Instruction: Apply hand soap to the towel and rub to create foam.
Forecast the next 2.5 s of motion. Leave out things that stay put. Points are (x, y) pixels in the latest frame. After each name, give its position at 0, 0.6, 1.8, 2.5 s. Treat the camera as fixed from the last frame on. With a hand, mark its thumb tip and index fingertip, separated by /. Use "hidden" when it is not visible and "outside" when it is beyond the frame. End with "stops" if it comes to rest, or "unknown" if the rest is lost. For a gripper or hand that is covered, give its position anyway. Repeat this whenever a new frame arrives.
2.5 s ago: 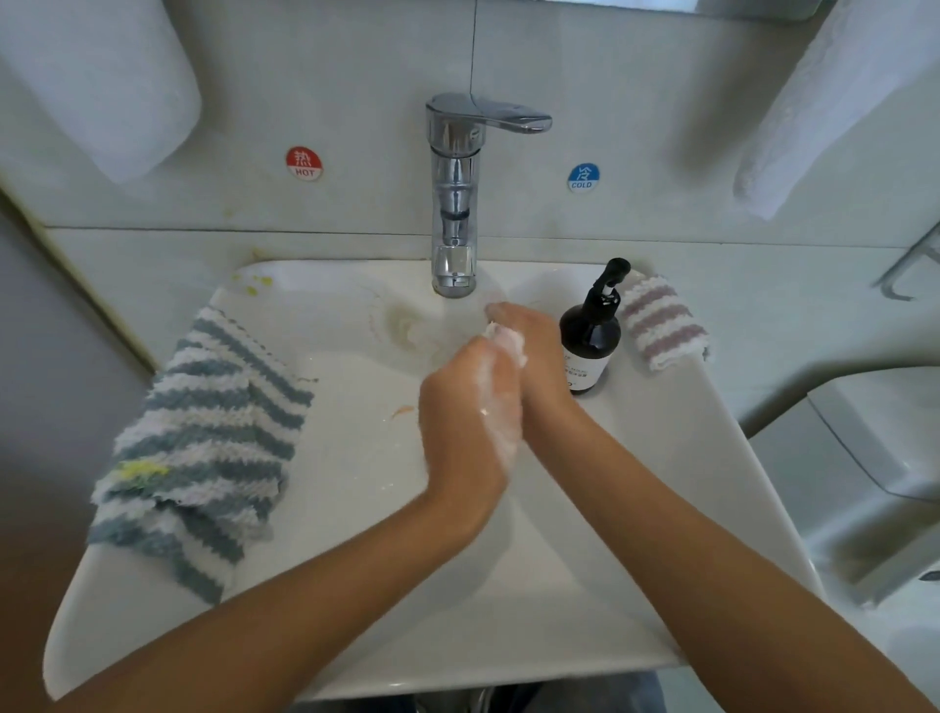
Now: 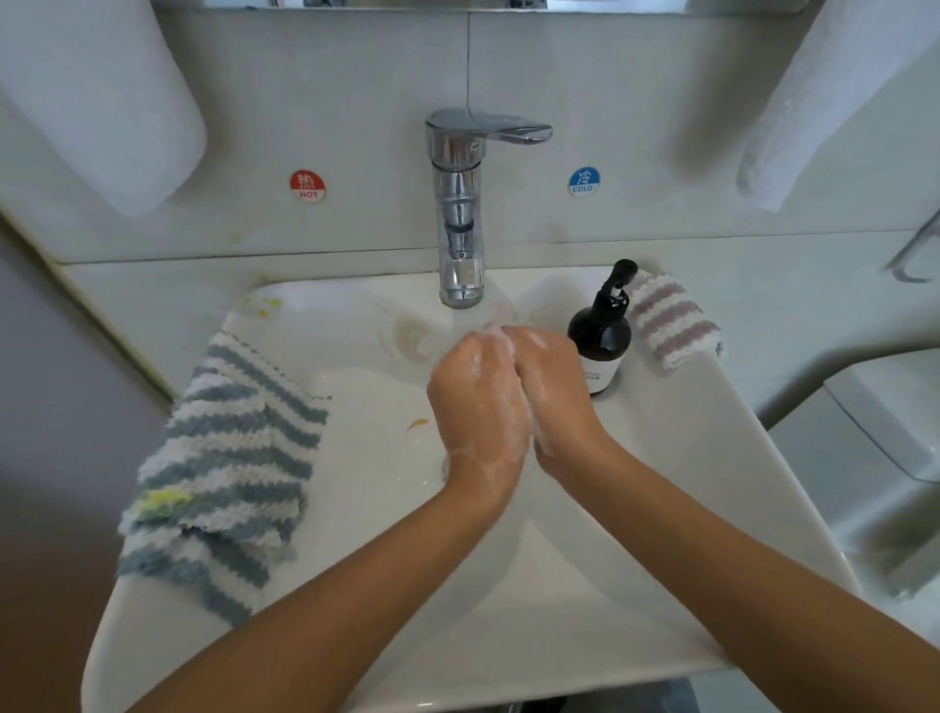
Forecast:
mauve and white striped towel: (502, 353) (489, 391) (529, 359) (478, 359)
left hand: (492, 334)/(506, 377) (450, 316)/(457, 359) (514, 333)/(510, 388) (458, 299)/(446, 351)
right hand: (494, 343)/(493, 369) (470, 349)/(466, 372) (507, 329)/(521, 332) (473, 320)/(470, 363)

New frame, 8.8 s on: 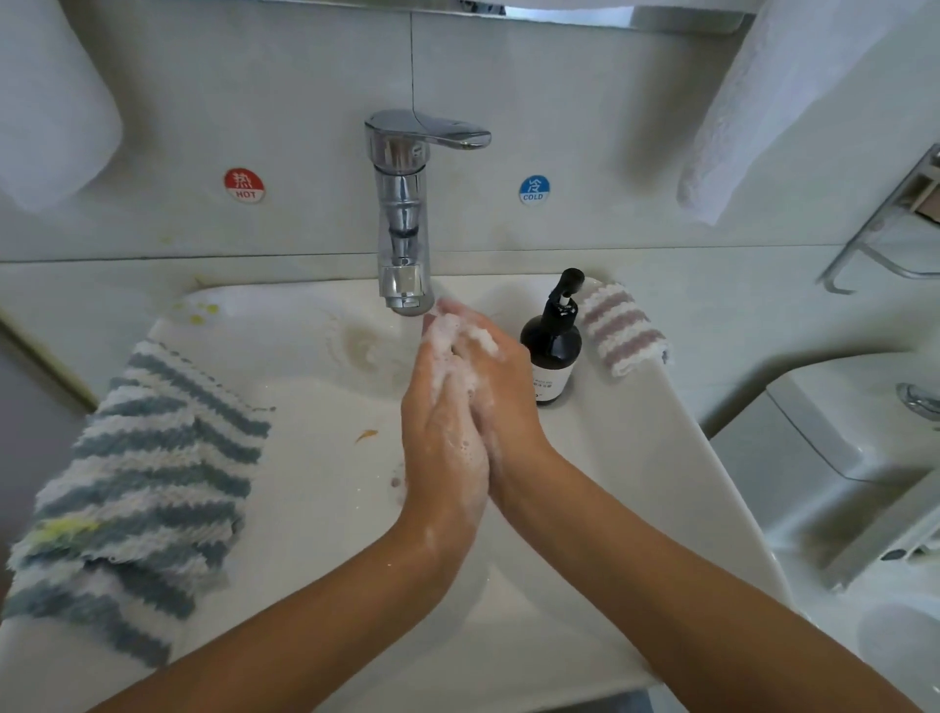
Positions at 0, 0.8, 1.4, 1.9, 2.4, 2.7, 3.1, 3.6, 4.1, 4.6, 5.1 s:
mauve and white striped towel: hidden (452, 365) (424, 344) (431, 336) (417, 352) (424, 365) (417, 364) (455, 357) (467, 371) (464, 357) (432, 371)

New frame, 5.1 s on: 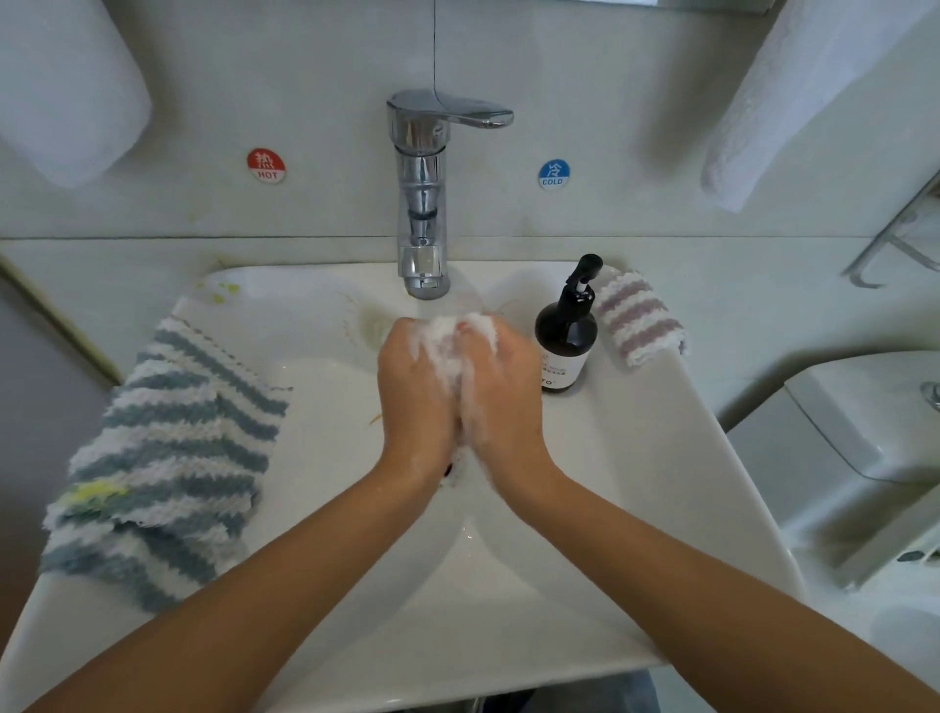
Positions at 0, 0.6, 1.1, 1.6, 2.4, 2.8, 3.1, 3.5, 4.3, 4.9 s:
mauve and white striped towel: (448, 353) (436, 351) (465, 358) (455, 368) (464, 350) (469, 360) (475, 357) (464, 356) (455, 354) (464, 355)
left hand: (443, 321)/(450, 339) (428, 321)/(440, 348) (460, 329)/(470, 357) (437, 325)/(441, 351) (454, 314)/(465, 340) (444, 324)/(459, 350) (467, 328)/(460, 380) (436, 317)/(453, 357) (441, 312)/(459, 335) (448, 328)/(467, 339)
right hand: (460, 331)/(463, 359) (449, 323)/(460, 365) (472, 318)/(480, 363) (449, 335)/(474, 379) (464, 317)/(483, 357) (462, 311)/(480, 365) (460, 316)/(479, 359) (465, 314)/(483, 355) (466, 310)/(474, 356) (470, 296)/(493, 348)

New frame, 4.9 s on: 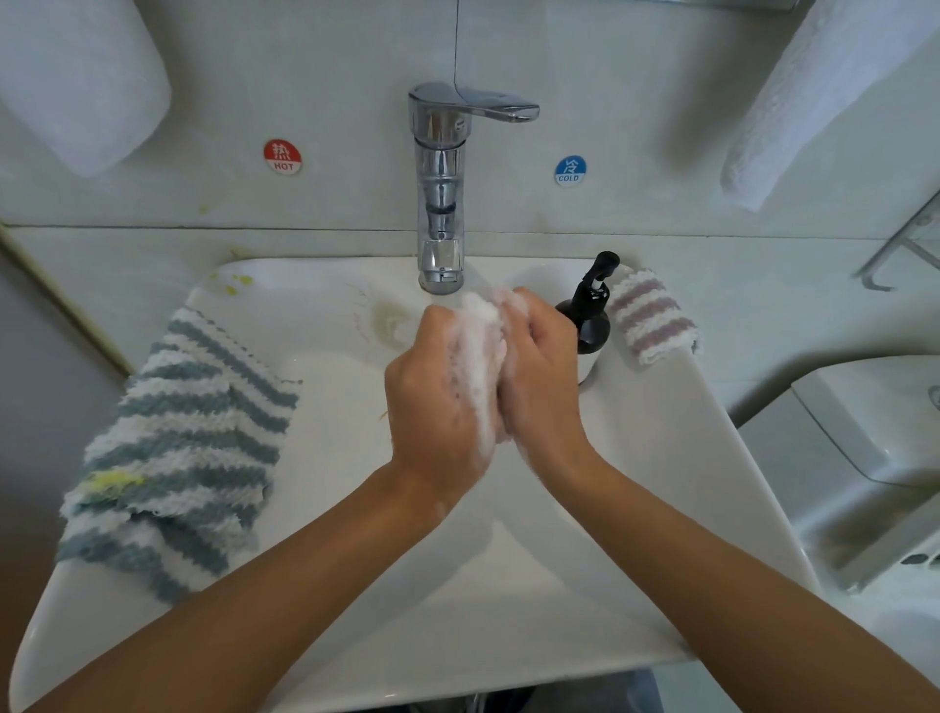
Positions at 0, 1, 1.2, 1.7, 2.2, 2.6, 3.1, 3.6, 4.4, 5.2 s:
mauve and white striped towel: (485, 350) (463, 350) (485, 351) (485, 352) (476, 355) (459, 348) (517, 301) (497, 307) (478, 276) (508, 295)
left hand: (471, 322)/(491, 333) (466, 307)/(466, 320) (454, 325)/(470, 362) (469, 346)/(484, 346) (458, 331)/(472, 333) (459, 316)/(467, 333) (534, 318)/(502, 307) (487, 321)/(481, 299) (420, 275)/(440, 238) (475, 272)/(484, 271)
right hand: (490, 291)/(513, 344) (482, 305)/(501, 352) (482, 296)/(494, 348) (485, 298)/(495, 350) (483, 292)/(493, 344) (482, 312)/(495, 358) (589, 258)/(551, 328) (530, 264)/(537, 331) (486, 298)/(505, 321) (506, 275)/(498, 254)

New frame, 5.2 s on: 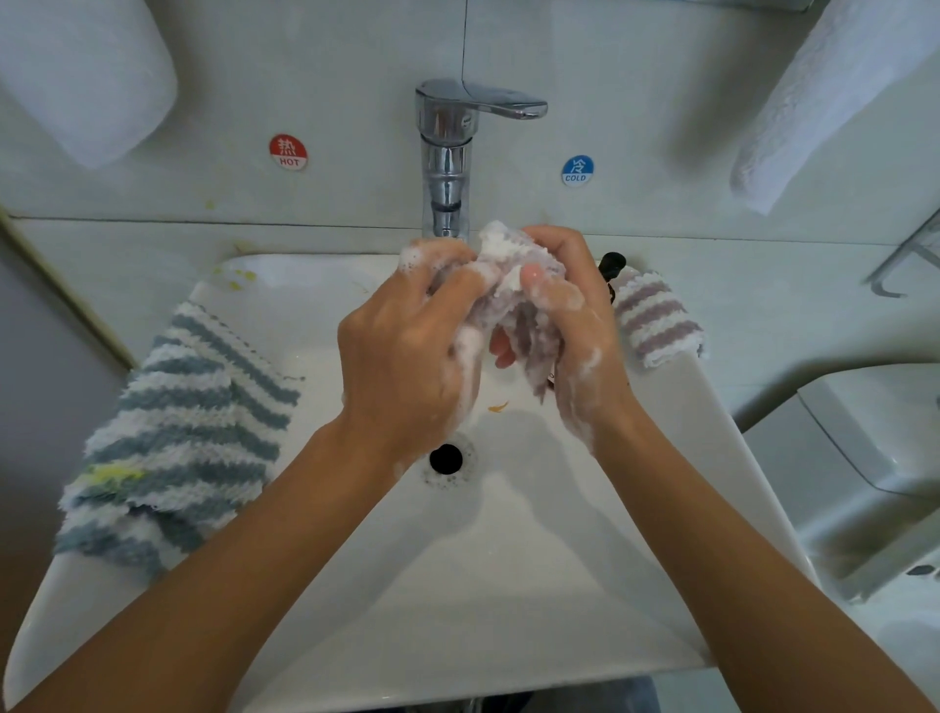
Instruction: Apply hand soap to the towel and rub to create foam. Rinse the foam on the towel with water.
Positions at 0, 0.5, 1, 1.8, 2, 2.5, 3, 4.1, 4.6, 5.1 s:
mauve and white striped towel: (513, 294) (539, 300) (486, 330) (483, 359) (443, 351) (477, 360) (474, 366) (463, 390) (433, 393) (456, 400)
chrome faucet lever handle: (482, 100) (482, 100) (482, 100) (482, 100) (482, 100) (482, 100) (483, 99) (471, 80) stops
left hand: (479, 270)/(488, 270) (533, 338)/(514, 260) (490, 305)/(490, 306) (483, 322)/(485, 355) (444, 322)/(453, 352) (444, 314)/(463, 319) (454, 308)/(463, 336) (440, 310)/(459, 339) (406, 314)/(423, 330) (437, 331)/(446, 344)
right hand: (510, 274)/(503, 253) (560, 310)/(570, 277) (501, 267)/(514, 314) (486, 306)/(493, 346) (453, 313)/(452, 349) (523, 228)/(531, 219) (492, 105)/(520, 89) (444, 311)/(429, 316) (414, 319)/(422, 337) (452, 324)/(455, 331)

